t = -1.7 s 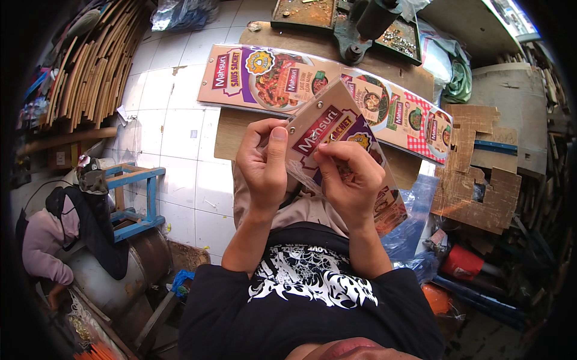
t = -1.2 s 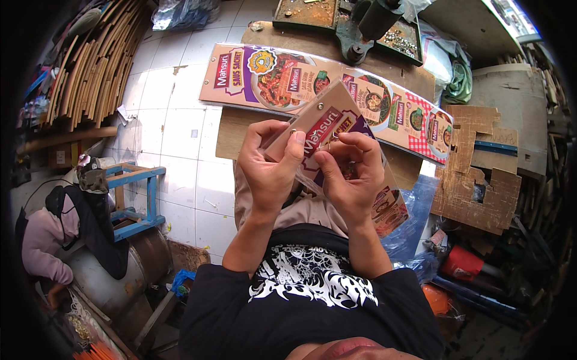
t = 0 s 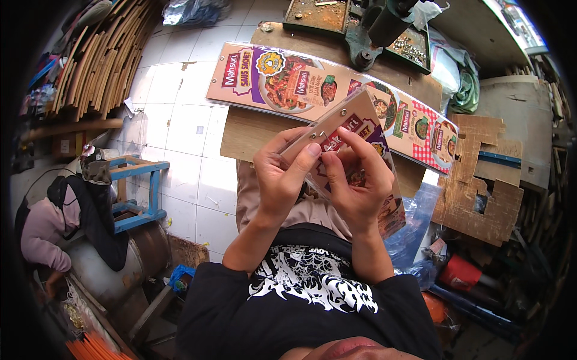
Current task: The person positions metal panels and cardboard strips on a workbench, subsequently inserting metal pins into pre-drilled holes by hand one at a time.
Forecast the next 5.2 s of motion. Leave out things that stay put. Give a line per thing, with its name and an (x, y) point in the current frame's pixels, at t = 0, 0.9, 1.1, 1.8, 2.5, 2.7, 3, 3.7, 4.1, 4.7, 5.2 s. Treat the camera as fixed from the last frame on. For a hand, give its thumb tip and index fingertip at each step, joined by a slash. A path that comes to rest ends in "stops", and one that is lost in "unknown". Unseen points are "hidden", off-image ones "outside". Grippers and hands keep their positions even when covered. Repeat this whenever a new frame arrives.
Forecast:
bent metal wire hook: (323, 139) (324, 148) (323, 152) (320, 162) (321, 160) (322, 159) (322, 158) (329, 158) (325, 154) (333, 149) (334, 147)
left hand: (312, 146)/(312, 128) (311, 152)/(311, 137) (310, 156)/(310, 141) (308, 164)/(307, 153) (310, 161)/(308, 152) (312, 159)/(309, 151) (313, 156)/(310, 148) (318, 154)/(313, 142) (311, 160)/(313, 143) (316, 159)/(321, 136) (320, 154)/(323, 131)
right hand: (327, 156)/(340, 131) (327, 162)/(339, 138) (327, 165)/(340, 141) (326, 174)/(335, 155) (325, 176)/(337, 152) (325, 176)/(337, 151) (326, 177)/(338, 149) (330, 169)/(345, 142) (328, 168)/(342, 147) (338, 162)/(346, 148) (342, 159)/(343, 137)

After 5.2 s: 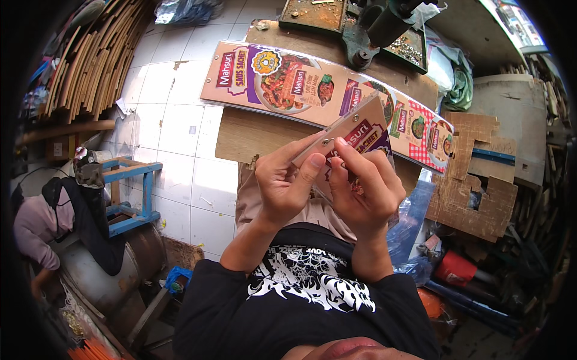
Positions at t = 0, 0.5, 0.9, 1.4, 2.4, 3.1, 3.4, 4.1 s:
printed cardboard strip with grey back: (359, 157) (353, 173) (351, 170) (354, 171) (356, 174) (352, 173) stops
bent metal wire hook: (334, 148) (337, 148) (339, 148) (344, 151) (346, 159) (342, 160) stops
left hand: (319, 156)/(322, 132) (319, 156)/(322, 134) (314, 152)/(316, 133) (321, 160)/(323, 136) (329, 170)/(330, 146) (320, 168)/(322, 147) stops
right hand: (342, 161)/(343, 139) (354, 154)/(336, 136) (354, 155)/(345, 137) (349, 155)/(351, 140) (353, 164)/(358, 153) (343, 168)/(355, 157) (343, 166)/(352, 157) (342, 166)/(348, 159)

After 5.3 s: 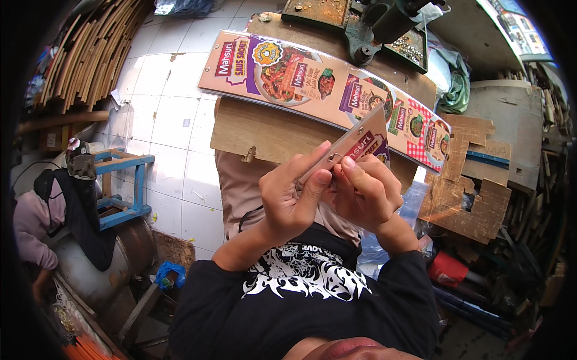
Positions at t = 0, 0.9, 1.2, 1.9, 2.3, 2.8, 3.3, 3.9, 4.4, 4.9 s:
printed cardboard strip with grey back: (355, 164) (348, 165) (352, 166) (350, 165) (350, 166) (351, 165) (348, 166) (344, 168) (342, 178) (328, 201)
bent metal wire hook: (338, 159) (359, 161) (338, 153) (332, 153) (337, 152) (334, 150) (331, 154) (347, 153) (359, 153) (385, 171)
left hand: (325, 172)/(326, 143) (318, 157)/(322, 140) (315, 158)/(320, 142) (317, 157)/(321, 136) (316, 157)/(319, 141) (315, 152)/(322, 144) (307, 149)/(319, 153) (318, 173)/(303, 151) (321, 162)/(308, 137) (288, 157)/(299, 151)
right hand: (339, 168)/(346, 157) (349, 160)/(361, 149) (338, 160)/(350, 150) (336, 158)/(338, 151) (338, 156)/(349, 150) (341, 156)/(341, 150) (339, 159)/(336, 154) (337, 171)/(331, 160) (351, 160)/(368, 142) (384, 181)/(391, 150)

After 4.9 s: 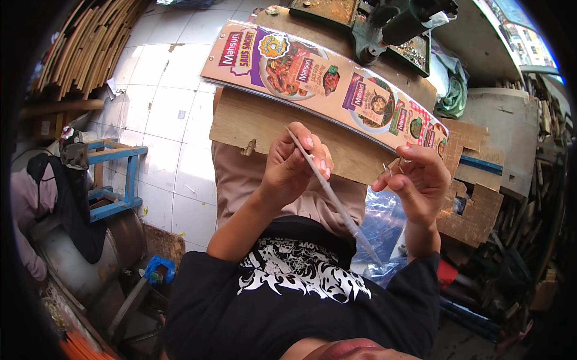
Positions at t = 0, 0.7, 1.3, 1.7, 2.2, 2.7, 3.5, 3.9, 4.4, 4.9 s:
printed cardboard strip with grey back: (334, 196) (299, 229) (299, 231) (299, 231) (301, 235) stops
bent metal wire hook: (390, 168) (316, 187) (309, 192) (307, 195) (314, 200) (312, 196) (314, 200) (313, 199) (309, 197) (307, 198)
left hand: (295, 149)/(306, 144) (276, 190)/(302, 173) (278, 194)/(303, 177) (277, 193)/(302, 178) (284, 200)/(304, 181) (284, 201)/(305, 180) (284, 200)/(305, 182) (284, 201)/(305, 181) (282, 201)/(302, 181) (281, 203)/(301, 184)
right hand: (389, 178)/(397, 148) (316, 196)/(330, 170) (310, 200)/(325, 180) (309, 196)/(320, 186) (311, 203)/(326, 193) (308, 200)/(322, 192) (310, 205)/(325, 196) (309, 203)/(324, 195) (303, 202)/(320, 195) (302, 202)/(319, 197)

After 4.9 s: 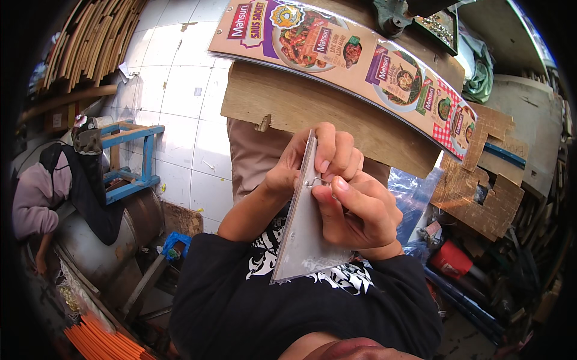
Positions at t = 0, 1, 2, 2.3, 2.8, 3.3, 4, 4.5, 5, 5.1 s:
printed cardboard strip with grey back: (309, 225) (332, 214) (325, 211) (326, 211) (327, 208) (324, 208) (325, 205) (322, 201) (316, 203) (310, 207)
bent metal wire hook: (322, 182) (350, 168) (340, 173) (340, 171) (340, 174) (337, 177) (348, 170) (353, 150) (340, 139) (333, 148)
left hand: (291, 188)/(316, 166) (321, 180)/(328, 161) (311, 178)/(316, 149) (304, 181)/(322, 156) (300, 188)/(320, 166) (301, 188)/(322, 167) (303, 166)/(321, 150) (287, 177)/(306, 158) (275, 148)/(272, 151) (269, 137)/(262, 147)
right hand: (316, 186)/(335, 183) (343, 172)/(364, 164) (337, 179)/(355, 172) (339, 177)/(355, 173) (336, 182)/(354, 178) (337, 182)/(352, 177) (337, 175)/(373, 157) (348, 158)/(377, 141) (355, 179)/(357, 139) (355, 218)/(320, 152)

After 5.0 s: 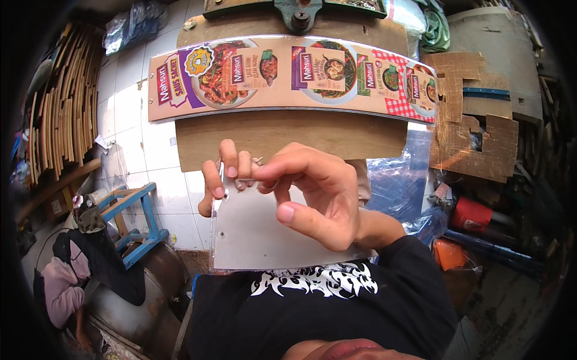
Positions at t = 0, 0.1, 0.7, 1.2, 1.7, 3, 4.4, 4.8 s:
printed cardboard strip with grey back: (275, 229) (274, 233) (284, 232) (292, 232) (303, 240) (317, 185) (311, 162) (305, 159)
bent metal wire hook: (247, 181) (229, 200) (114, 351) (269, 128) (296, 175) (353, 128) (379, 111) (290, 143)
left hand: (221, 195)/(221, 197) (213, 187)/(215, 196) (210, 173)/(222, 189) (210, 212)/(214, 205) (233, 247)/(236, 231) (249, 195)/(254, 160) (251, 159)/(254, 143) (271, 166)/(266, 141)
right hand: (278, 209)/(261, 175) (261, 257)/(197, 222) (205, 342)/(129, 310) (288, 177)/(277, 137) (309, 194)/(305, 165) (348, 154)/(353, 128) (371, 132)/(380, 113) (300, 153)/(308, 125)

